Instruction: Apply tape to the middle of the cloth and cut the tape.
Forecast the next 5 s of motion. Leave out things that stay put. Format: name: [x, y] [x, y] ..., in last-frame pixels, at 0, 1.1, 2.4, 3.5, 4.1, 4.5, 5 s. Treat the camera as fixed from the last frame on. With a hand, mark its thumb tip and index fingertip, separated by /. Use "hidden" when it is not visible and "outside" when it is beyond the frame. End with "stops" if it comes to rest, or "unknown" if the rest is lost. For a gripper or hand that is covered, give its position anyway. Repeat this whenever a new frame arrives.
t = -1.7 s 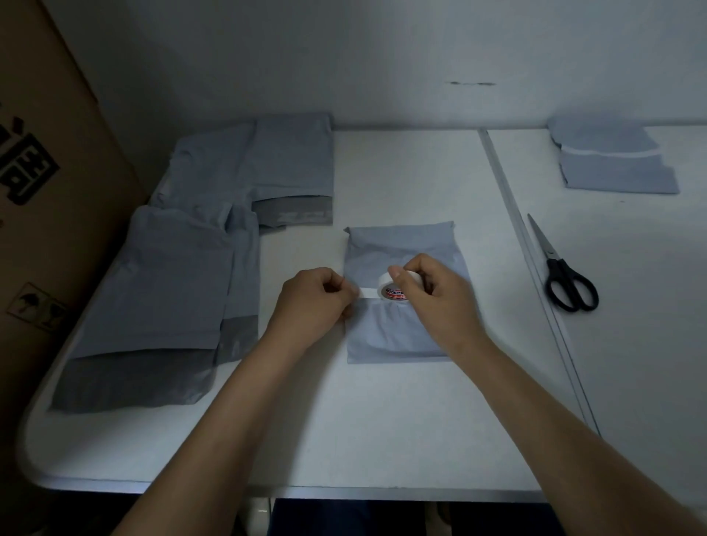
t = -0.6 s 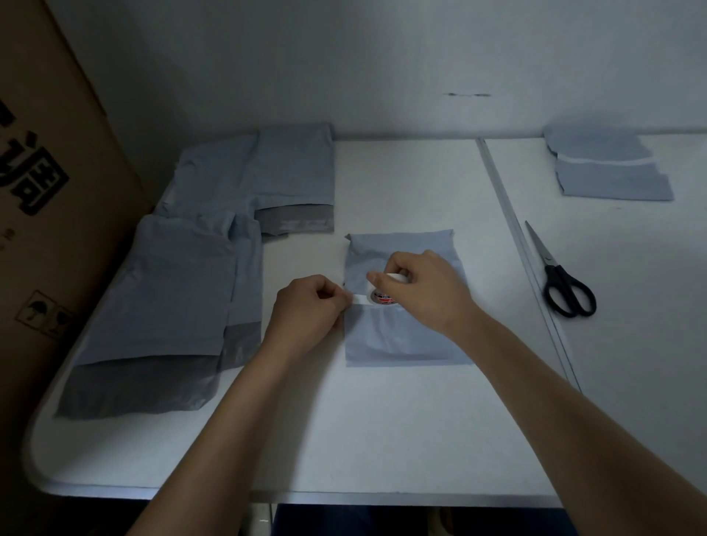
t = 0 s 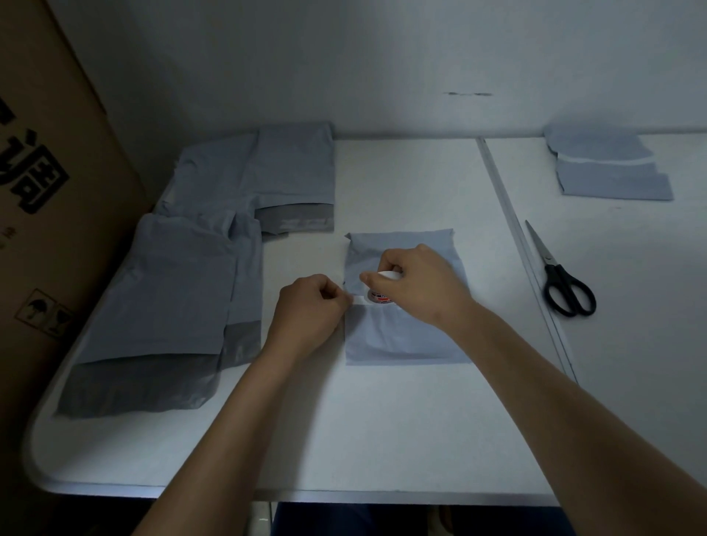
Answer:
white tape roll: [383, 291] [382, 291] [379, 292] [394, 284] [409, 286] [414, 289] [418, 296]
left hand: [347, 292]/[344, 301] [346, 295]/[338, 299] [346, 321]/[359, 311] [338, 331]/[350, 321] [337, 332]/[351, 319] [340, 330]/[353, 318] [342, 331]/[360, 310]
right hand: [363, 274]/[384, 288] [363, 275]/[386, 289] [349, 280]/[374, 285] [367, 264]/[377, 266] [380, 263]/[389, 265] [386, 264]/[392, 270] [397, 275]/[404, 282]

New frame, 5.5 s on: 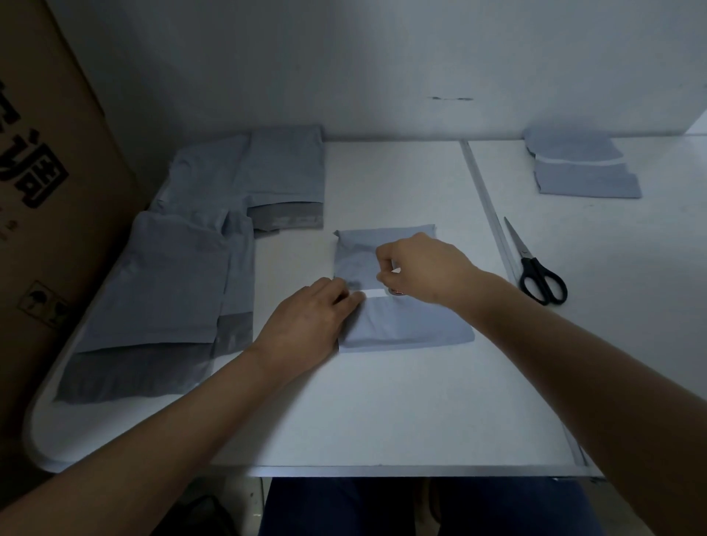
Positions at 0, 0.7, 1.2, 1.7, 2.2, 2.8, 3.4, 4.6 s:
white tape roll: [399, 287] [402, 286] [408, 283] [417, 281] [421, 281] [421, 277] [424, 278] [428, 277]
left hand: [336, 324]/[354, 297] [358, 314]/[372, 295] [361, 314]/[375, 293] [357, 316]/[374, 292] [355, 319]/[373, 292] [370, 306]/[375, 296] [373, 315]/[397, 292] [375, 317]/[398, 293]
right hand: [381, 268]/[389, 274] [380, 262]/[395, 283] [383, 269]/[409, 273] [394, 267]/[420, 267] [397, 267]/[422, 268] [400, 269]/[421, 267] [394, 265]/[412, 277] [410, 268]/[428, 268]

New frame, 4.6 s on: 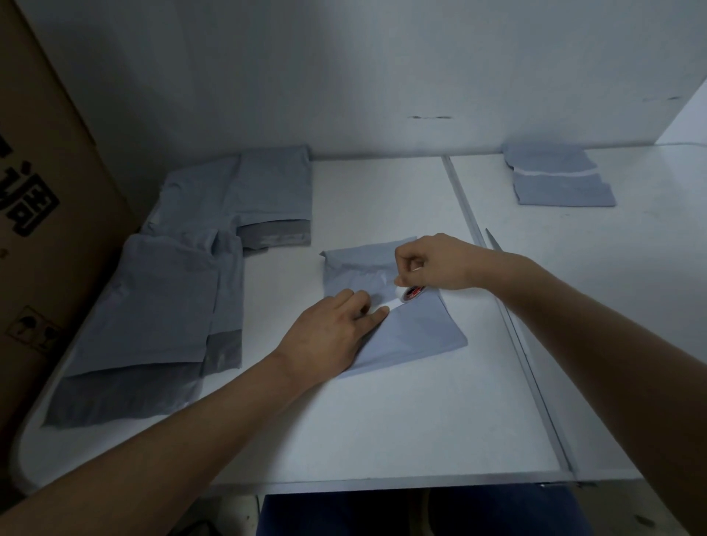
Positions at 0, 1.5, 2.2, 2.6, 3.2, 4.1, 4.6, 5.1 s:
white tape roll: [411, 290] [425, 287] [427, 279] [428, 285] [435, 287] [443, 283] [445, 280] [448, 285]
left hand: [362, 331]/[384, 307] [370, 323]/[386, 305] [389, 323]/[410, 301] [391, 316]/[408, 300] [390, 317]/[409, 304] [391, 320]/[410, 304] [411, 306]/[412, 304] [410, 310]/[424, 302]
right hand: [394, 281]/[410, 281] [405, 283]/[419, 282] [401, 285]/[418, 286] [404, 276]/[424, 277] [412, 278]/[430, 276] [429, 280]/[441, 276] [420, 283]/[440, 277] [427, 269]/[442, 271]

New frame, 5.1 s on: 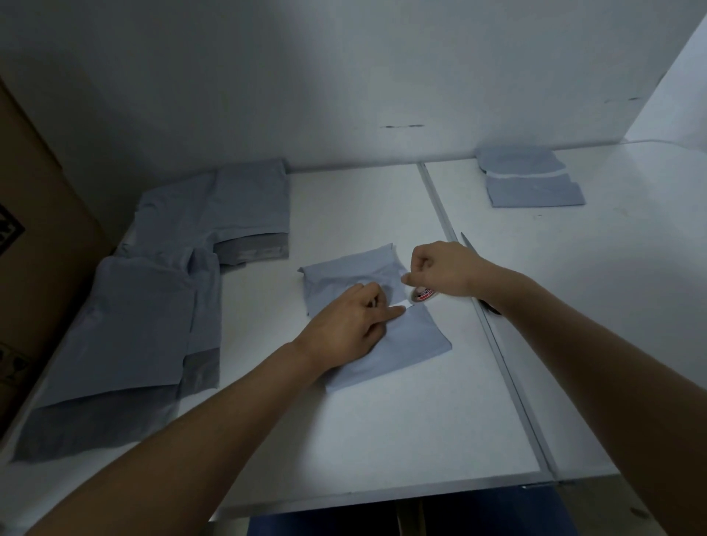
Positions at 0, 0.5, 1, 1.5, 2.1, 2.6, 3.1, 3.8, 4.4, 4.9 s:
white tape roll: [423, 291] [427, 292] [431, 290] [435, 282] [438, 284] [442, 279] [447, 281] stops
black-handled scissors: [470, 246] [470, 246] [470, 246] [470, 246] [470, 246] [470, 246] [470, 246] [504, 281] [516, 287] [497, 342]
left hand: [388, 318]/[401, 308] [388, 320]/[400, 308] [388, 319]/[401, 310] [391, 319]/[404, 303] [397, 320]/[415, 292] [399, 320]/[417, 292] [401, 313]/[422, 288] [396, 307]/[421, 293] [390, 310]/[417, 296] [385, 309]/[413, 296]
right hand: [402, 276]/[417, 277] [405, 280]/[420, 276] [414, 280]/[426, 276] [413, 284]/[427, 278] [414, 273]/[430, 278] [421, 275]/[437, 272] [427, 262]/[437, 273] [494, 286]/[508, 282] [476, 281]/[465, 296] [468, 334]/[470, 358]

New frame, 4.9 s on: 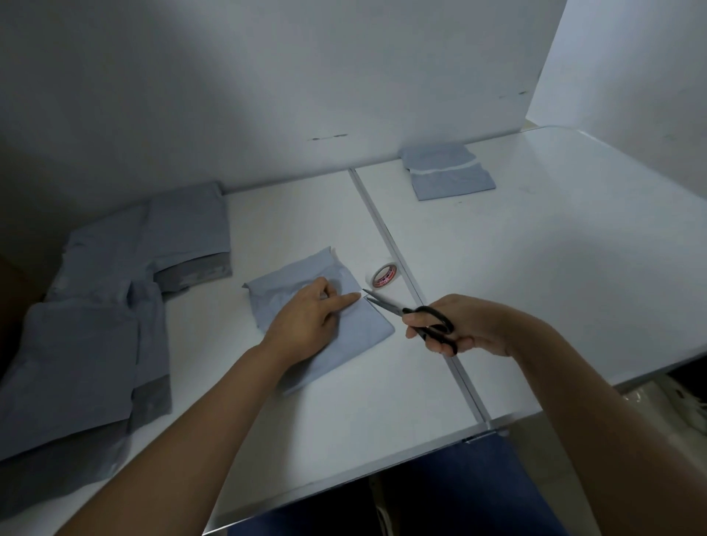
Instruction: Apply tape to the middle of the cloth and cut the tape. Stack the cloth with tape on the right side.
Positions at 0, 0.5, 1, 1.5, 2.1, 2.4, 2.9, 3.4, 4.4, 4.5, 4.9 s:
white tape roll: [383, 274] [383, 274] [383, 274] [383, 274] [383, 274] [383, 274] [383, 274] [384, 264] [398, 268] stops
black-handled scissors: [411, 316] [403, 317] [402, 319] [401, 319] [419, 238] [402, 248] [379, 252] stops
left hand: [330, 309]/[354, 292] [332, 311]/[354, 293] [331, 311]/[355, 292] [331, 312]/[354, 295] [334, 311]/[356, 296] [336, 311]/[357, 293] [336, 310]/[357, 293] [332, 312]/[352, 292] [316, 347]/[317, 314] [301, 355]/[302, 320] [255, 376]/[258, 342]
right hand: [400, 316]/[408, 338] [394, 321]/[398, 336] [392, 328]/[394, 338] [393, 329]/[395, 341] [407, 253]/[422, 245] [411, 253]/[421, 255] [387, 245]/[393, 249] [379, 255]/[379, 249] [334, 342]/[359, 294] stops

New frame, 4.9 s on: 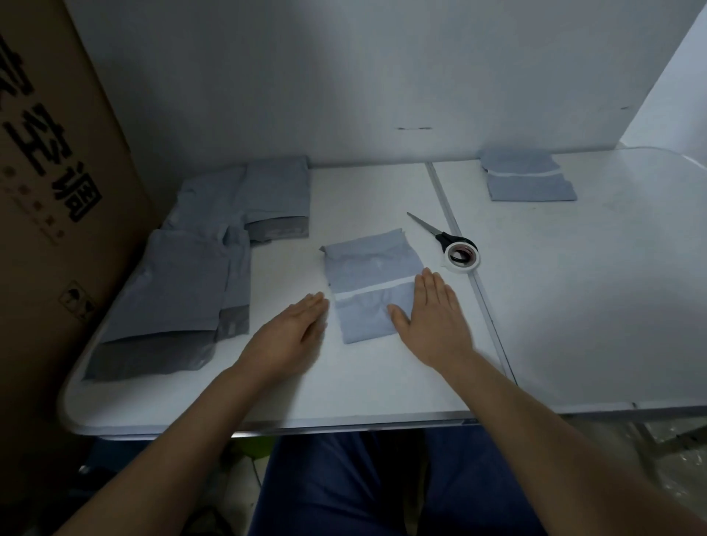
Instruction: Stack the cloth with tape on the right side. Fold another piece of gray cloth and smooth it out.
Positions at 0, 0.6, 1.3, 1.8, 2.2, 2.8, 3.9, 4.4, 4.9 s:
folded gray cloth bag: [377, 285] [381, 281] [373, 269] [434, 211] [530, 175] [539, 182] [539, 189] stops
left hand: [320, 320]/[325, 294] [347, 274]/[349, 293] [347, 267]/[348, 269] [389, 193]/[398, 197] [497, 159]/[497, 161] [516, 181]/[515, 186] [456, 174]/[461, 190] [293, 258]/[294, 243] [209, 278]/[202, 285]
right hand: [392, 304]/[423, 272] [436, 282]/[436, 261] [410, 264]/[407, 277] [475, 172]/[475, 178] [565, 155]/[552, 155] [578, 163]/[566, 177] [472, 179]/[476, 162] [338, 232]/[343, 208] [331, 269]/[333, 246]

